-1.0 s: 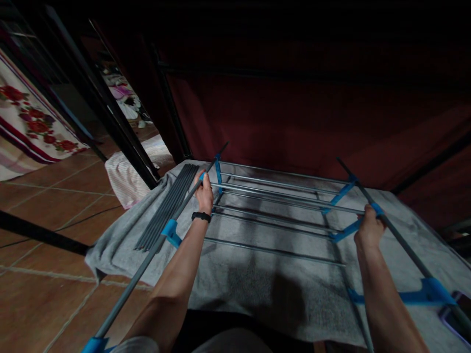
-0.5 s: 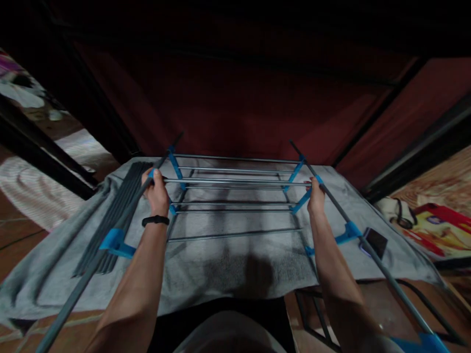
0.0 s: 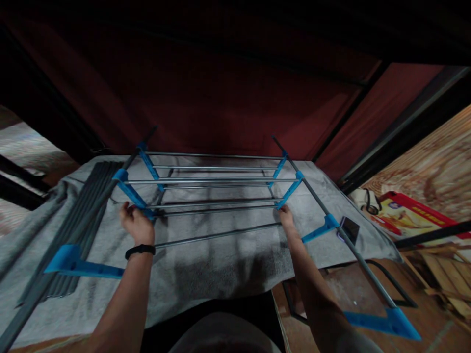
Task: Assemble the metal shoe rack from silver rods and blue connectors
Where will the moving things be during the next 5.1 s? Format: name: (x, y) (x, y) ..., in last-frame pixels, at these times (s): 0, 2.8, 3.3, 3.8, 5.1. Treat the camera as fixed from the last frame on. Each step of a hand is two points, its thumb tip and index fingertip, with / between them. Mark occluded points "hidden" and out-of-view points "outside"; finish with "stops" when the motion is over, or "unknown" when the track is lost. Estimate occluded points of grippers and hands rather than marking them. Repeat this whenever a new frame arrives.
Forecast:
shoe rack frame with blue connectors: (213, 190) (224, 191) (225, 194) (224, 193) (218, 189)
left hand: (138, 208)/(137, 202) (121, 183)/(120, 177) (156, 202)/(150, 188) (148, 190)/(156, 180) (140, 182)/(147, 180)

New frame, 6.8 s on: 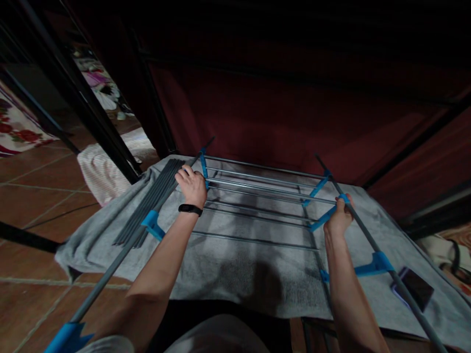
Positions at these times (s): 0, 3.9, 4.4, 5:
silver metal rod: (254, 240) (245, 216) (246, 212) (244, 210)
left hand: (195, 177)/(195, 176) (207, 181)/(199, 175) (205, 181)/(199, 173) (228, 212)/(229, 203)
right hand: (342, 199)/(346, 195) (296, 216)/(288, 211) stops

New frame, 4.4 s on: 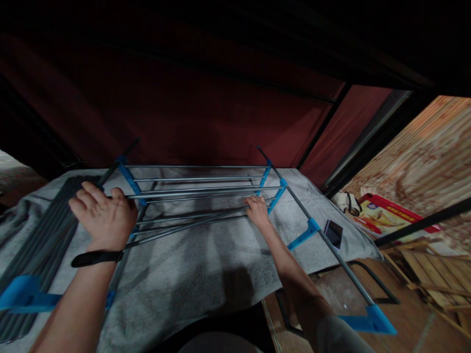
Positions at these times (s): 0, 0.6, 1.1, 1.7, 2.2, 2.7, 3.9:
silver metal rod: (193, 226) (193, 224) (202, 216) (196, 214) (193, 215) (203, 212) (203, 216)
left hand: (132, 201)/(121, 192) (174, 230)/(175, 218) (174, 224)/(176, 222) (175, 221)/(177, 216) (171, 221)/(173, 220) (172, 217)/(174, 215) (171, 214)/(175, 214)
right hand: (250, 208)/(243, 205) (252, 209)/(244, 206) (251, 206)/(245, 203) (234, 212)/(229, 205) (233, 211)/(228, 207) (232, 209)/(229, 204) (192, 217)/(181, 210)

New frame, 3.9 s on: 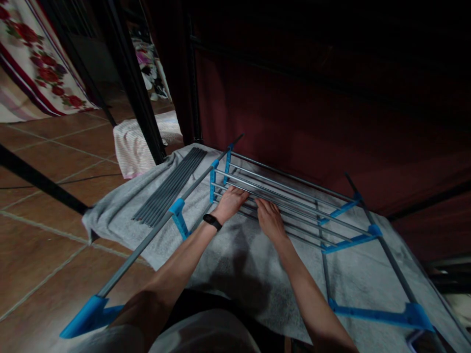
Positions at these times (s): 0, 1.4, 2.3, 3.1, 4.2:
shoe rack frame with blue connectors: (281, 204) (276, 203) (273, 201) stops
left hand: (246, 199)/(247, 200) (206, 174)/(214, 183) (204, 170)/(217, 184) (211, 174)/(216, 182) (218, 179)/(219, 178)
right hand: (261, 210)/(253, 200) (253, 204)/(246, 199) (246, 202)/(241, 196) (222, 192)/(216, 184) (222, 189)/(220, 190)

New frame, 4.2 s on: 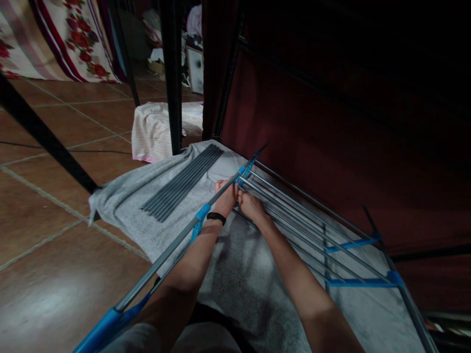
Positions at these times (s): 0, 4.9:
left hand: (237, 185)/(238, 183) (233, 168)/(233, 182)

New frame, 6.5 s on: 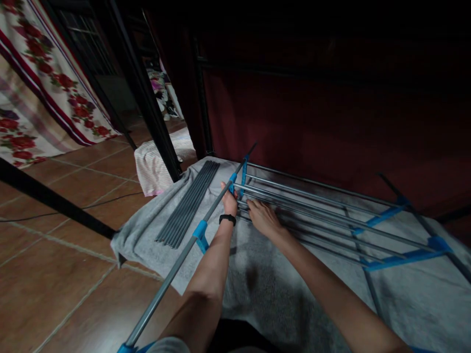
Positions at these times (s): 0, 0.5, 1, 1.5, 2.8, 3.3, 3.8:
left hand: (220, 182)/(233, 194) (234, 187)/(236, 192) (237, 191)/(236, 186) (236, 191)/(237, 188) (223, 180)/(233, 193) unknown
right hand: (251, 210)/(245, 202) (241, 204)/(236, 202) (241, 203)/(238, 202) (241, 202)/(236, 202) (236, 206)/(233, 199) stops

